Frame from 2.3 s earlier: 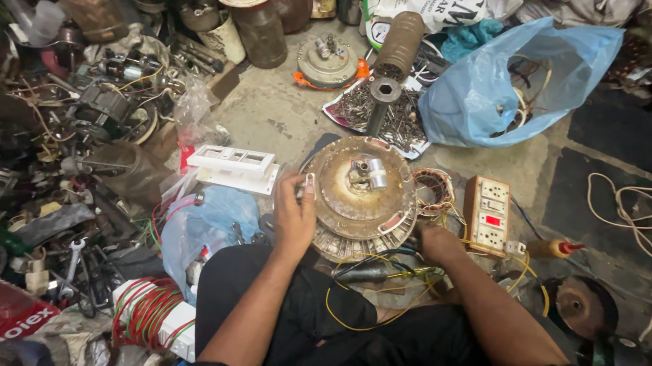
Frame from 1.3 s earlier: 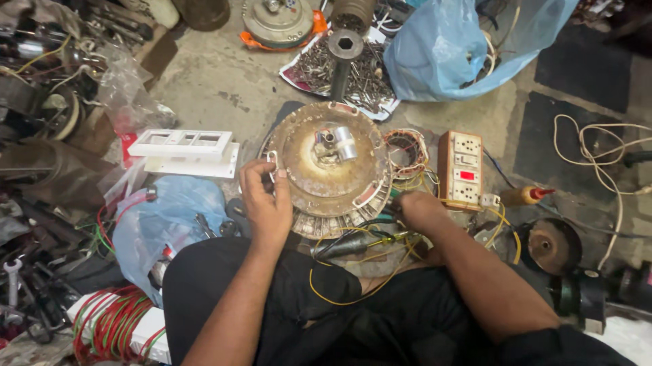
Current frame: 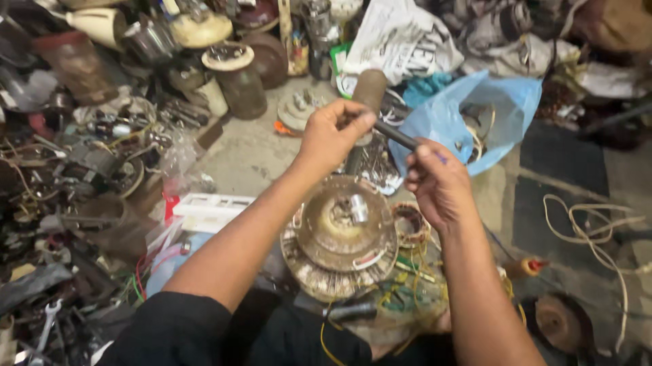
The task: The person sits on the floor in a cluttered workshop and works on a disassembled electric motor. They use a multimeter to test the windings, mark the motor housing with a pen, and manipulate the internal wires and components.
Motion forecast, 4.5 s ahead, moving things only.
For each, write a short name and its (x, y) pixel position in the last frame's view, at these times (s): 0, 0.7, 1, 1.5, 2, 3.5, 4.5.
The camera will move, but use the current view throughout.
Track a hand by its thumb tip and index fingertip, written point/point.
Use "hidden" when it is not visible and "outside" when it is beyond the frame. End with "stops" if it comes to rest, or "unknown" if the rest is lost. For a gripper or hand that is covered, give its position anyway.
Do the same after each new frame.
round rusty ceiling fan motor: (344, 222) (344, 222) (344, 222) (344, 202) (333, 197) (328, 196) (327, 196)
black marker pen with blue tip: (399, 137) (366, 250) (370, 253) (447, 237) (390, 246) (383, 244) (381, 245)
blue marker cap: (440, 158) (360, 241) (330, 228) (291, 212) (294, 221) hidden hidden
left hand: (373, 116)/(369, 113) (354, 222)/(365, 223) (325, 217)/(329, 216) (301, 203)/(294, 198) stops
right hand: (419, 151)/(412, 143) (367, 253)/(365, 273) (368, 259)/(371, 259) (432, 244)/(424, 221) (368, 239)/(375, 234) (360, 234)/(369, 232) (359, 236)/(368, 234)

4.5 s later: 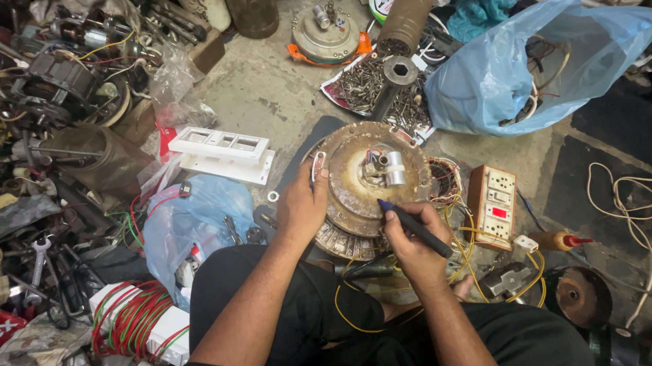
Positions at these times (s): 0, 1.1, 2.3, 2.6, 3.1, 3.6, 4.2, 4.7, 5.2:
round rusty ceiling fan motor: (372, 177) (372, 178) (371, 185) (368, 187) (358, 191) (439, 184) (537, 209) (397, 195) (396, 194)
black marker pen with blue tip: (416, 228) (428, 245) (437, 227) (435, 229) (448, 232) (521, 236) (559, 248) (483, 221) (488, 233)
left hand: (324, 170)/(315, 161) (323, 170)/(314, 159) (319, 179)/(316, 174) (318, 180)/(314, 174) (318, 163)/(319, 178) (409, 185)/(383, 177) (511, 247)/(479, 176) (351, 186)/(343, 161) (341, 179)/(334, 157)
right hand: (390, 214)/(400, 212) (408, 217)/(418, 199) (407, 210)/(414, 202) (402, 214)/(410, 204) (436, 212)/(447, 199) (505, 205)/(503, 196) (556, 216)/(546, 204) (470, 203)/(467, 194) (465, 215)/(459, 201)

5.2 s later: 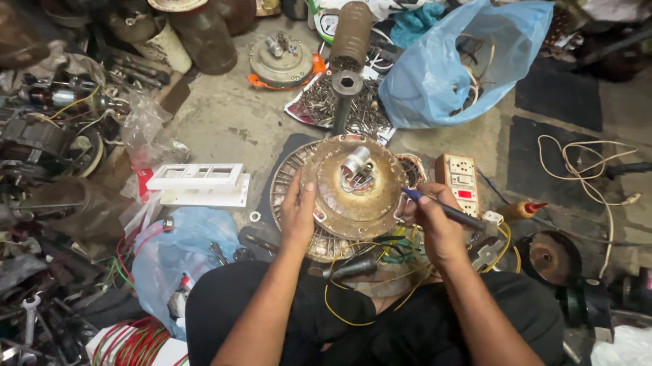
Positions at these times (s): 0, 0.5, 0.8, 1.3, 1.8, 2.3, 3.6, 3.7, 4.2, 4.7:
black marker pen with blue tip: (446, 210) (436, 202) (434, 203) stops
right hand: (424, 198)/(418, 187) (406, 201)/(407, 193) (403, 200)/(405, 194) stops

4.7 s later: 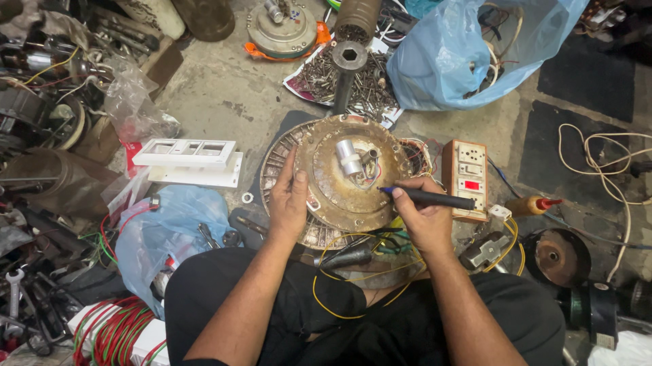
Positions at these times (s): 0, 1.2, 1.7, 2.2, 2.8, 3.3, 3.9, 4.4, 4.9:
black marker pen with blue tip: (428, 197) (420, 196) (420, 195) (416, 197) (409, 197) (412, 200) (418, 195) (417, 195) (406, 199)
left hand: (304, 173)/(294, 148) (278, 158)/(288, 150) (277, 158)/(287, 151) (274, 161)/(285, 156) (276, 160)/(287, 154) (276, 159)/(287, 153) (276, 159)/(289, 154) (271, 164)/(285, 160) (270, 163)/(285, 159)
right hand: (397, 192)/(400, 189) (388, 190)/(394, 183) (388, 190)/(391, 184) (384, 190)/(388, 182) (378, 192)/(382, 182) (380, 196)/(384, 188) (387, 189)/(391, 181) (385, 188)/(389, 180) (373, 193)/(380, 185)

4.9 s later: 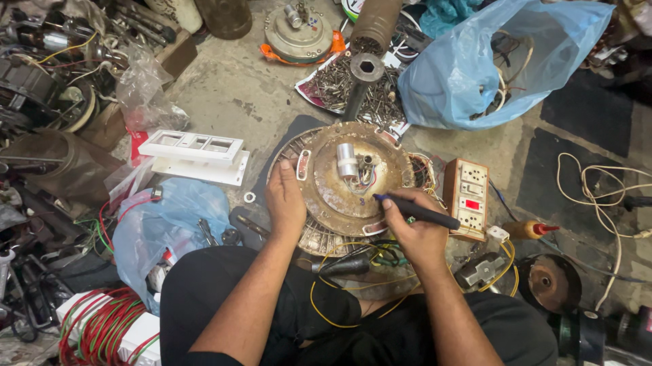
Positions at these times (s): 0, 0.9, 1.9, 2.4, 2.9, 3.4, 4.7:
black marker pen with blue tip: (418, 211) (423, 213) (420, 211) (431, 211) (429, 210) (419, 217) (417, 213)
right hand: (386, 202)/(392, 195) (393, 205)/(397, 199) (393, 200)/(398, 193) (402, 200)/(407, 194) (400, 199)/(405, 191) (391, 202)/(400, 196) (388, 201)/(394, 194)

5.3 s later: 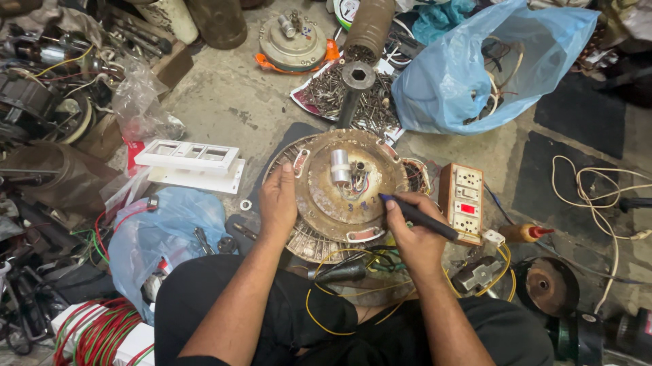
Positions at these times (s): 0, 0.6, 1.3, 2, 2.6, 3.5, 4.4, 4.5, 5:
round rusty ceiling fan motor: (349, 186) (347, 186) (340, 189) (339, 188) (339, 189) (379, 226) stops
black marker pen with blue tip: (419, 217) (429, 219) (401, 225) (416, 219) (439, 233) (418, 239) (409, 256) (427, 254) (447, 268)
left hand: (288, 166)/(299, 167) (286, 166)/(298, 166) (288, 167)/(298, 164) (288, 166)/(296, 164) (288, 167)/(296, 164) outside (319, 91)/(329, 91) (301, 164)/(308, 166) (320, 227)/(328, 227)
right hand: (390, 204)/(397, 199) (402, 204)/(406, 198) (374, 212)/(382, 203) (388, 208)/(398, 201) (427, 212)/(435, 197) (411, 225)/(423, 207) (401, 239)/(416, 221) (416, 241)/(432, 220) (429, 257)/(430, 247)

